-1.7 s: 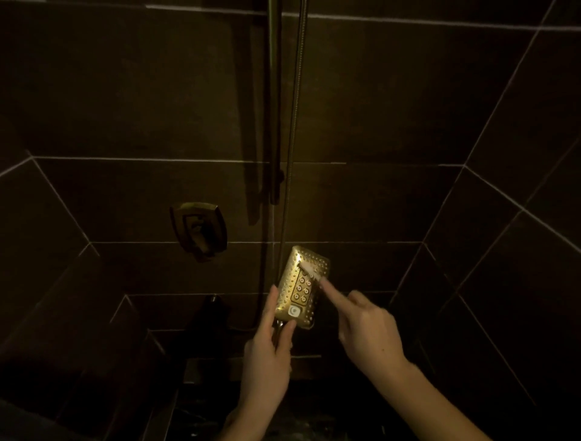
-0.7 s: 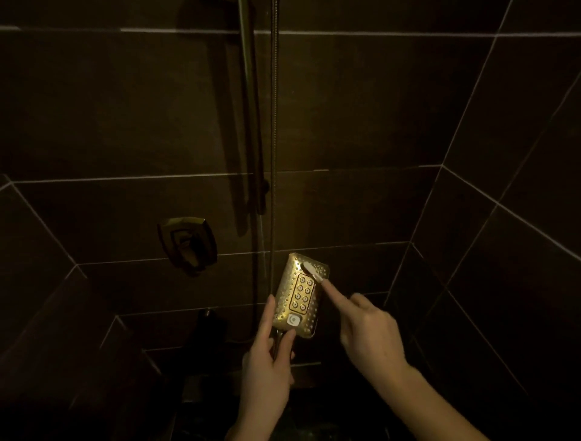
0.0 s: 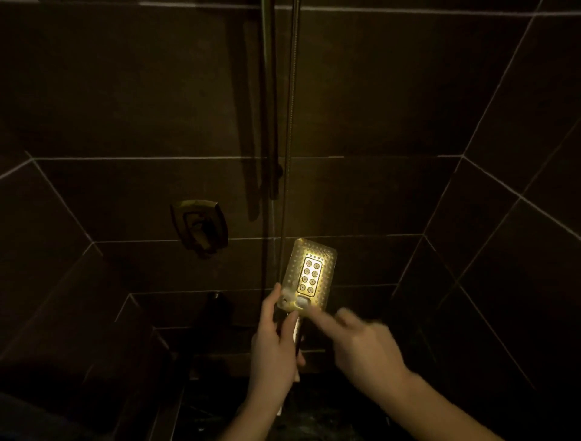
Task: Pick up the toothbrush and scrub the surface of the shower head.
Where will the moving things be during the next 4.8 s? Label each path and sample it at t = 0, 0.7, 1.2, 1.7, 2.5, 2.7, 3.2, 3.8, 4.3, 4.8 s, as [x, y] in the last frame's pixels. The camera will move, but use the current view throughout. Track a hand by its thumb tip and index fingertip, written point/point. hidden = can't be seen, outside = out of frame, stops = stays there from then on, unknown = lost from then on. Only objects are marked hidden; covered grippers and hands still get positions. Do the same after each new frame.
gold rectangular shower head: [307, 284] [287, 280] [282, 281] [285, 285] [298, 282] [300, 282] [290, 278] [288, 271] [294, 275] [296, 279]
white toothbrush: [300, 305] [318, 292] [307, 299] [297, 285] [301, 260] [313, 250] [315, 261] [313, 252] [314, 256] [295, 275]
left hand: [294, 313]/[280, 281] [280, 298]/[266, 278] [284, 304]/[261, 281] [287, 312]/[264, 286] [294, 311]/[270, 281] [298, 311]/[275, 281] [287, 302]/[265, 274] [285, 296]/[263, 268] [288, 301]/[270, 272] [290, 306]/[272, 277]
right hand: [332, 342]/[309, 299] [343, 348]/[324, 296] [336, 351]/[316, 300] [328, 326]/[309, 282] [322, 295]/[311, 253] [334, 289]/[325, 246] [332, 301]/[323, 258] [331, 295]/[324, 249] [330, 292]/[324, 247] [325, 305]/[308, 260]

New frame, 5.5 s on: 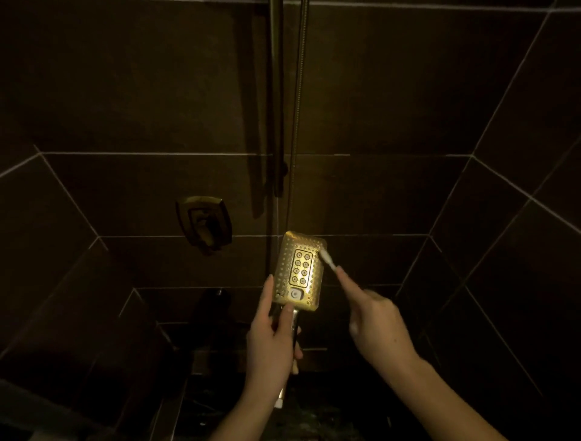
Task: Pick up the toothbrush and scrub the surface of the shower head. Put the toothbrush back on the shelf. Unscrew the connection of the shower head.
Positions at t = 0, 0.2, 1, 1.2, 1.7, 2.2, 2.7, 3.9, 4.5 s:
gold rectangular shower head: [299, 279] [308, 275] [371, 288] [434, 307] outside [568, 373] [323, 179] outside [195, 8]
white toothbrush: [331, 265] [333, 267] [400, 289] [446, 336] outside outside hidden hidden hidden
metal shower hose: [294, 153] [294, 153] [294, 153] [294, 153] [294, 153] [294, 153] [294, 153] [302, 64] [303, 199]
left hand: [291, 302]/[270, 271] [300, 298]/[277, 266] [364, 311]/[341, 273] [427, 333]/[404, 286] [560, 406]/[544, 342] [543, 401]/[529, 335] [317, 213]/[289, 164] outside [226, 58]/[233, 67]
right hand: [349, 306]/[343, 259] [350, 309]/[344, 263] [416, 337]/[416, 287] [475, 382]/[469, 330] outside outside [386, 166]/[369, 152] outside [291, 82]/[290, 48]

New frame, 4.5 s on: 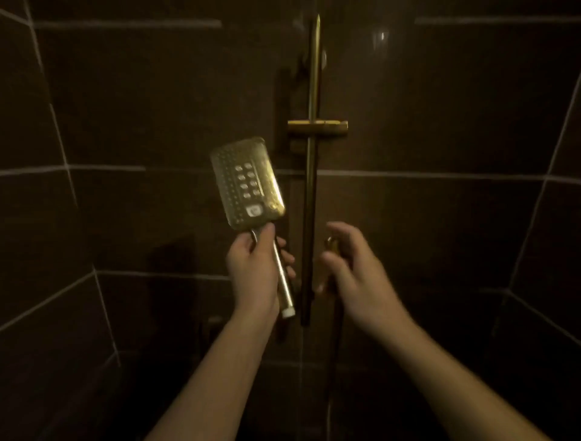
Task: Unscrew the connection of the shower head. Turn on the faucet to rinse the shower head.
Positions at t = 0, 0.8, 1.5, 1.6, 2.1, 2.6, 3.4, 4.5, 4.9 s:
gold rectangular shower head: [251, 195] [210, 380] [220, 378] [223, 375] [224, 360] [131, 427] outside outside outside
metal shower hose: [334, 355] outside outside outside outside outside outside outside outside
left hand: [270, 228]/[275, 233] [264, 390]/[258, 386] [281, 396]/[273, 398] [285, 393]/[278, 399] [280, 377]/[270, 377] outside/[139, 436] outside outside outside
right hand: [325, 253]/[325, 227] outside outside outside outside [235, 416]/[238, 413] [218, 375]/[221, 378] [182, 437]/[191, 430] [195, 438]/outside

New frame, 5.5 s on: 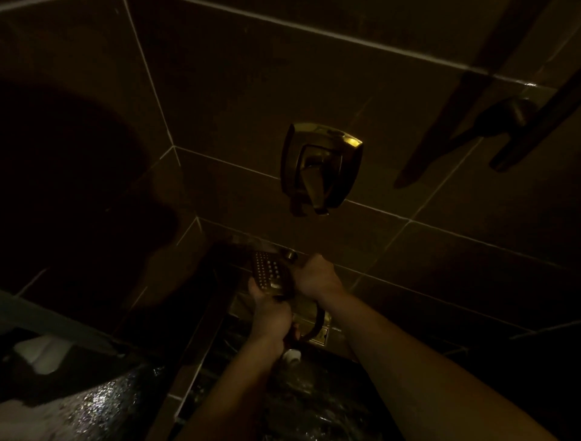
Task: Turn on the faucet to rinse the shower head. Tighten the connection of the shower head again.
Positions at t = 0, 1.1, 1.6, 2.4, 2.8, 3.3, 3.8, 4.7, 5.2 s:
gold rectangular shower head: [273, 277] [283, 254] [277, 236] [248, 236] [302, 228] [486, 217] outside [543, 239] outside
metal shower hose: [317, 326] [323, 294] [334, 286] [338, 312] outside outside outside outside hidden
left hand: [288, 295]/[257, 271] [290, 276]/[267, 246] [282, 270]/[256, 226] [277, 262]/[277, 264] [382, 251]/[377, 247] outside outside outside outside
right hand: [286, 264]/[292, 272] [306, 234]/[312, 231] [313, 217]/[314, 220] [340, 237]/[345, 247] [504, 401]/[481, 353] outside outside outside unknown

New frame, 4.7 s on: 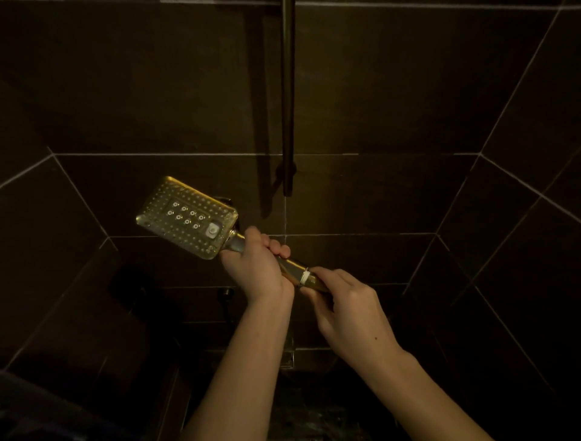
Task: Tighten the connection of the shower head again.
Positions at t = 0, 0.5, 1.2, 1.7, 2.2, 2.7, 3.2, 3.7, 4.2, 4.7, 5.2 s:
gold rectangular shower head: [200, 224] [201, 216] [256, 196] [256, 189] [270, 191] [260, 182] [241, 199] [266, 186] [255, 178] [224, 201] [229, 204]
metal shower hose: [325, 293] [322, 293] [323, 286] [333, 285] [329, 289] [320, 293] [320, 301] [318, 297] [320, 293] [307, 381] [304, 393]
left hand: [259, 230]/[249, 227] [265, 227]/[258, 229] [280, 213]/[274, 217] [277, 214]/[291, 212] [276, 219]/[291, 212] [286, 218]/[286, 211] [290, 219]/[279, 215] [293, 215]/[275, 214] [282, 215]/[293, 205] [267, 227]/[269, 224] [293, 234]/[280, 249]
right hand: [303, 290]/[302, 264] [299, 285]/[291, 285] [312, 280]/[299, 286] [323, 279]/[309, 286] [318, 284]/[304, 295] [310, 288]/[297, 301] [308, 298]/[296, 303] [305, 293]/[291, 300] [308, 288]/[296, 296] [286, 322]/[285, 303] [278, 317]/[281, 332]

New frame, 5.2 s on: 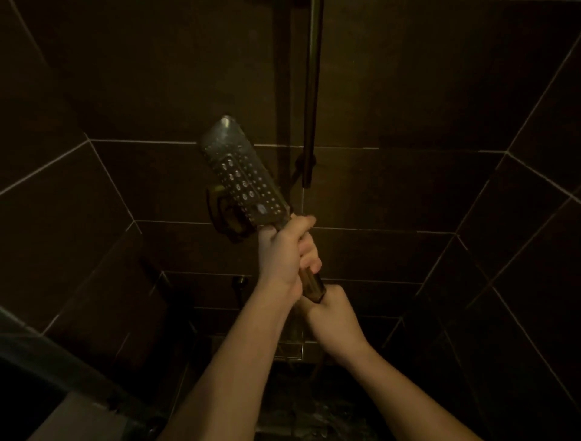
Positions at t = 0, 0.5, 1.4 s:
gold rectangular shower head: [254, 188] [243, 215] [177, 280]
metal shower hose: [316, 371] [225, 325] [216, 336]
left hand: [313, 220]/[301, 232] [281, 231]/[281, 256] [201, 293]/[201, 300]
right hand: [294, 299]/[296, 313] [278, 323]/[278, 330] [219, 295]/[226, 291]

